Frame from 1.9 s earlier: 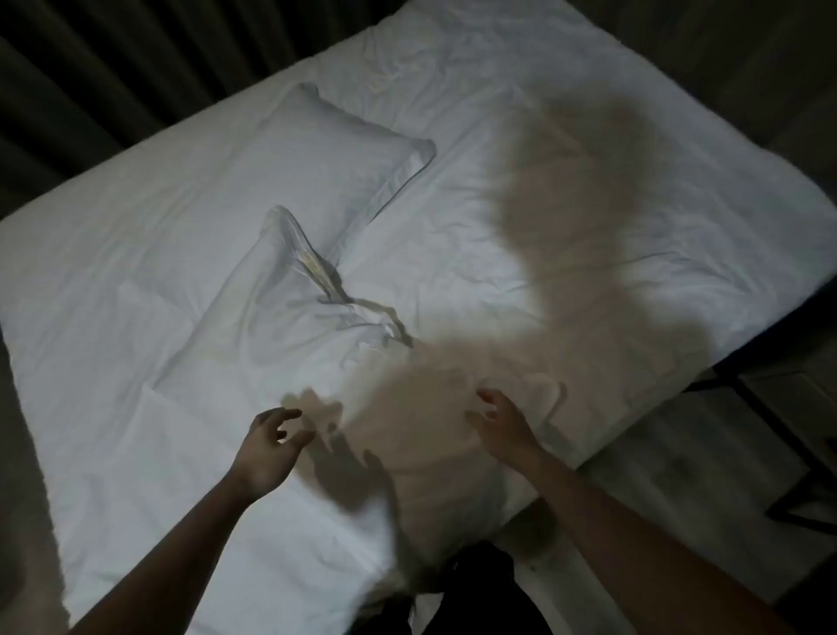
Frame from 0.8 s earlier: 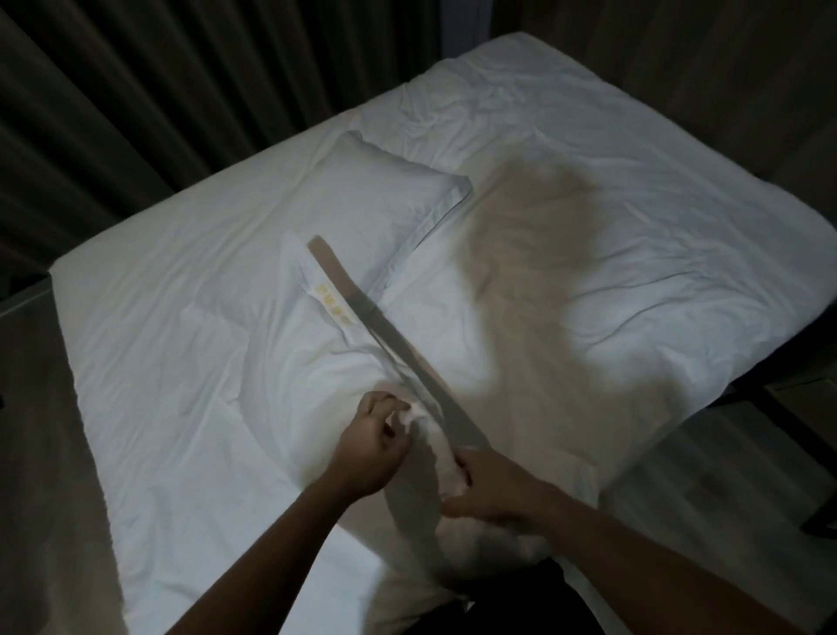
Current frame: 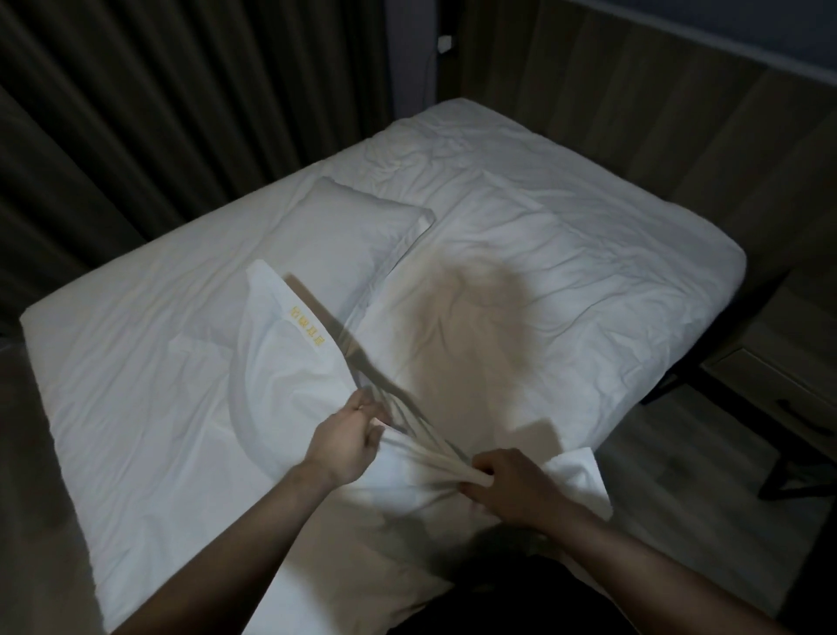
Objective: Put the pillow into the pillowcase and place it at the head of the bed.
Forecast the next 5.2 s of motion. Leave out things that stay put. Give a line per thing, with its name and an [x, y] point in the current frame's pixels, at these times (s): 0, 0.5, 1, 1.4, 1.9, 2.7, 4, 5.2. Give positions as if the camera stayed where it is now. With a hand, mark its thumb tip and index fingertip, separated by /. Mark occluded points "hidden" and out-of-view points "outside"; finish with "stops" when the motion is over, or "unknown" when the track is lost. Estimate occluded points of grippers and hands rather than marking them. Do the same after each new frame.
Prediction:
white pillow with gold lettering: [392, 452] [452, 444] [610, 405] [717, 349] [726, 279] [756, 197] [771, 182] [783, 195]
left hand: [376, 422]/[383, 421] [389, 361]/[399, 366] [557, 326]/[570, 335] [682, 256]/[692, 266] [707, 194]/[713, 200] [753, 114]/[775, 114] [805, 101]/[800, 107] [834, 110]/[822, 120]
right hand: [458, 485]/[482, 494] [514, 445]/[561, 457] [730, 394]/[794, 414] outside outside outside outside outside

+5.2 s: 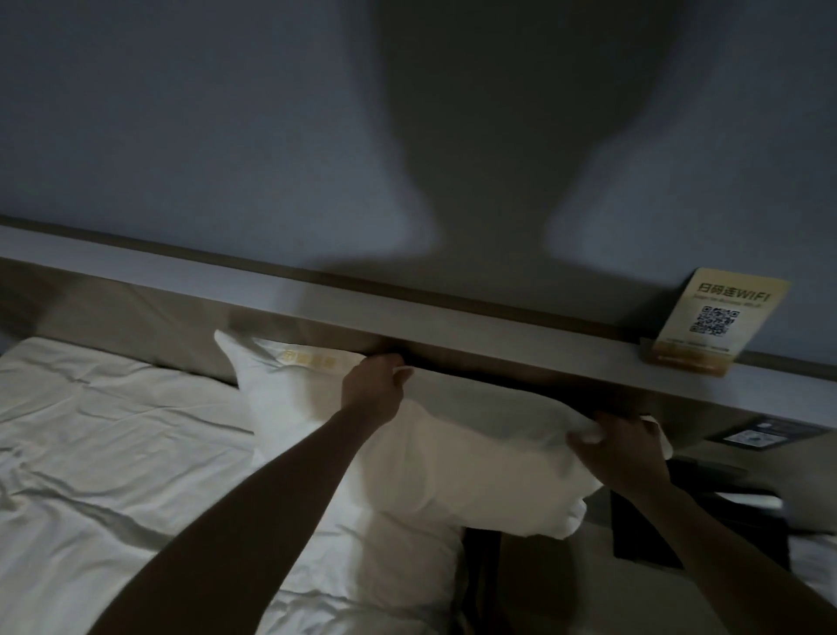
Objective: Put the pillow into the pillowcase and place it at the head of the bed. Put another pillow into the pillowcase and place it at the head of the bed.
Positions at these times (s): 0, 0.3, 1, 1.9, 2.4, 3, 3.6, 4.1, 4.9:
white pillow with gold lettering: [432, 445] [440, 441] [442, 446] [315, 563] stops
left hand: [407, 364]/[405, 370] [412, 362]/[410, 366] [369, 366]/[372, 366] outside/[316, 603] outside unknown
right hand: [572, 429]/[582, 426] [608, 416]/[611, 421] [550, 394]/[547, 394] [488, 548]/[480, 510] outside outside unknown

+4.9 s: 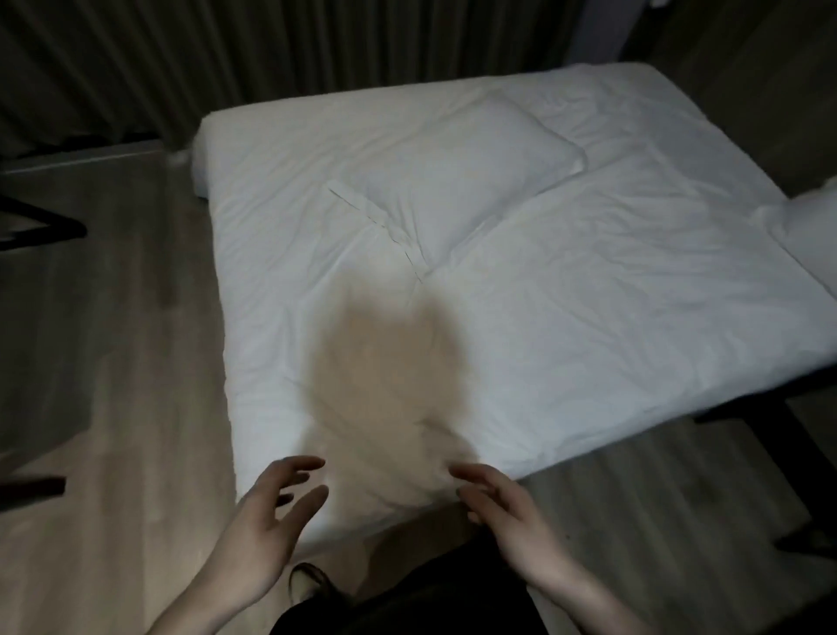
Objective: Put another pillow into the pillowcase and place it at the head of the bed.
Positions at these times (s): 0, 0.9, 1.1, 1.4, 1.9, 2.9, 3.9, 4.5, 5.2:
white pillow with gold lettering: [458, 177] [458, 177] [458, 177] [458, 177] [458, 177] [458, 177] [459, 168] [385, 94] [284, 95]
left hand: [319, 488]/[326, 463] [73, 407]/[95, 389] outside/[11, 337] outside [24, 176]/[40, 176] [210, 45]/[213, 51] [363, 164]/[354, 183] [301, 19]/[306, 26] outside
right hand: [461, 489]/[448, 470] [217, 459]/[218, 438] [124, 417]/[123, 393] [43, 383]/[42, 362] [101, 245]/[102, 230] [171, 94]/[179, 88] [269, 166]/[277, 168] [246, 65]/[263, 66] [225, 37]/[257, 47]

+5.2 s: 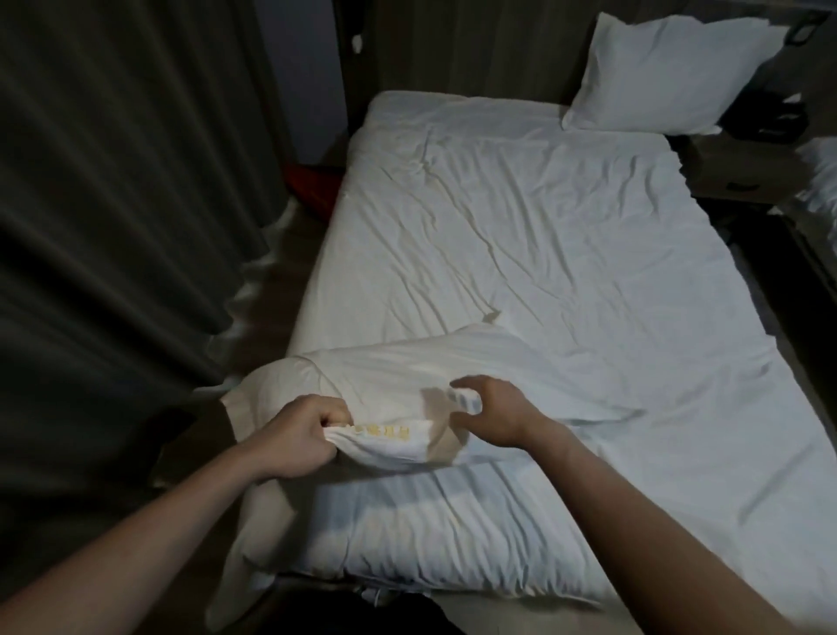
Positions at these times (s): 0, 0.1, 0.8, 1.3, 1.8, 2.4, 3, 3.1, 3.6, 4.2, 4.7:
white pillow with gold lettering: [425, 393] [423, 391] [373, 415] [317, 455] [308, 447] [223, 319] [260, 242] [276, 238] [310, 165] [329, 119] [355, 93]
left hand: [327, 451]/[327, 446] [322, 453]/[315, 443] [186, 357]/[167, 345] [128, 394]/[125, 393] [110, 355]/[107, 366] [19, 152]/[28, 173] [94, 48]/[106, 71] [123, 47]/[130, 67] [183, 19]/[182, 31] outside outside
right hand: [457, 418]/[454, 384] [462, 436]/[451, 406] [393, 347]/[402, 376] [280, 398]/[289, 427] [315, 369]/[317, 399] [197, 245]/[182, 261] [249, 150]/[242, 166] [268, 139]/[261, 154] [311, 75]/[304, 84] [338, 31]/[329, 38] [368, 11]/[363, 20]

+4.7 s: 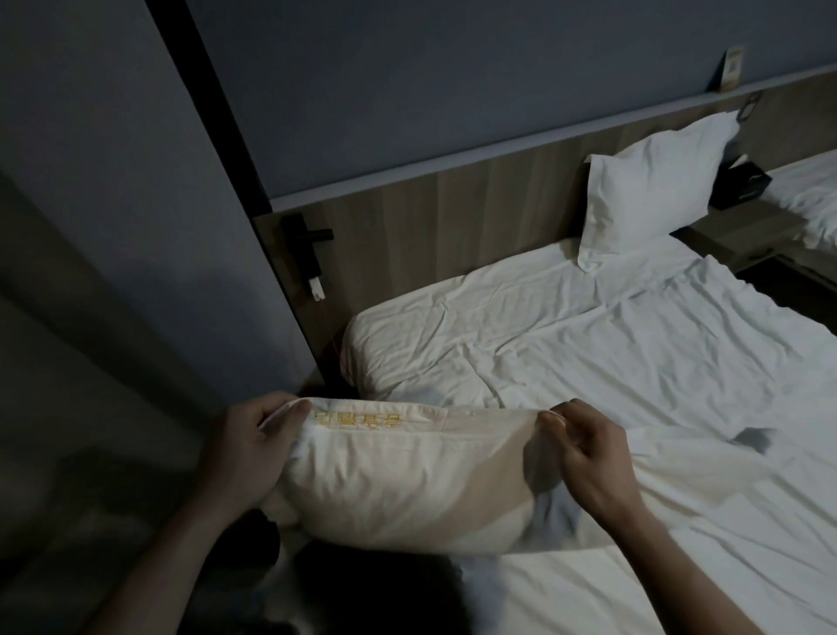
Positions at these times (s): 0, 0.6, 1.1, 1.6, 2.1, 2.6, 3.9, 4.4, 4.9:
white pillow with gold lettering: [484, 478] [404, 343] [404, 285] [401, 286] [400, 315] [424, 284] [436, 253] [439, 249] [439, 246]
left hand: [306, 400]/[307, 422] [277, 301]/[275, 317] [303, 278]/[305, 273] [336, 265]/[336, 272] [363, 276]/[361, 287] [373, 240]/[366, 252] [359, 204]/[360, 191] [396, 210]/[393, 182] [388, 206]/[392, 188]
right hand: [544, 407]/[549, 434] [459, 297]/[462, 317] [443, 253]/[442, 263] [432, 252]/[438, 268] [441, 278]/[445, 286] [471, 231]/[480, 244] [467, 190]/[472, 198] [514, 196]/[511, 188] [519, 193]/[520, 193]

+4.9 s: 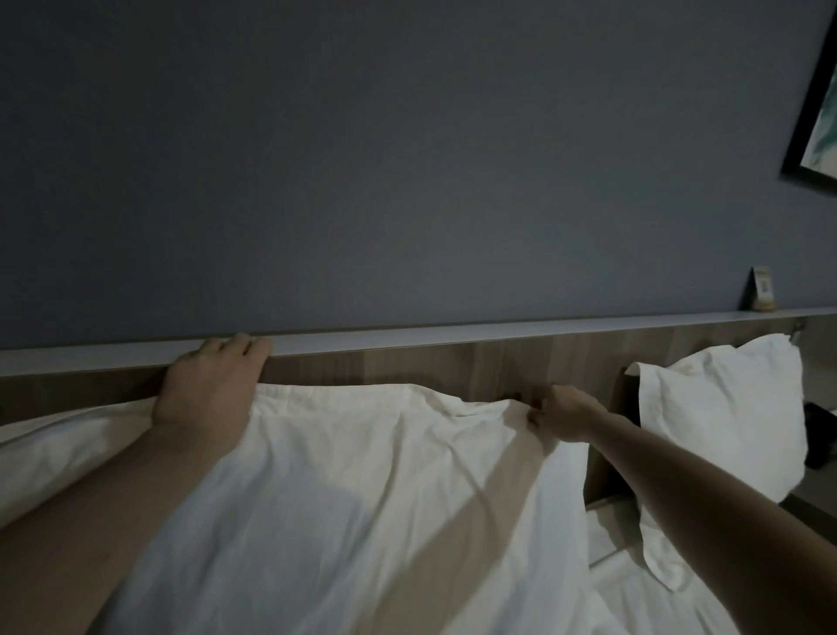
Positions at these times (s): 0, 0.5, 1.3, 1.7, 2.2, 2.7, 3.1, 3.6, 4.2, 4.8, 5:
white pillow with gold lettering: [347, 524] [349, 529] [343, 500] [335, 509] [340, 504] [340, 510] [347, 507] [352, 529] [358, 564] stops
left hand: [225, 408]/[247, 369] [237, 379]/[264, 338] [230, 373]/[266, 337] [230, 395]/[265, 332] [212, 418]/[251, 367] [208, 410]/[248, 367] [224, 396]/[256, 349] [208, 511]/[234, 448] [140, 607]/outside [177, 612]/outside [138, 617]/outside
right hand: [530, 411]/[532, 410] [534, 421]/[534, 423] [521, 372]/[519, 365] [527, 387]/[540, 361] [554, 384]/[556, 368] [563, 372]/[573, 385] [533, 375]/[553, 358] [443, 429]/[448, 398] [440, 489]/[445, 449] [452, 453]/[434, 447] [469, 446]/[451, 436]

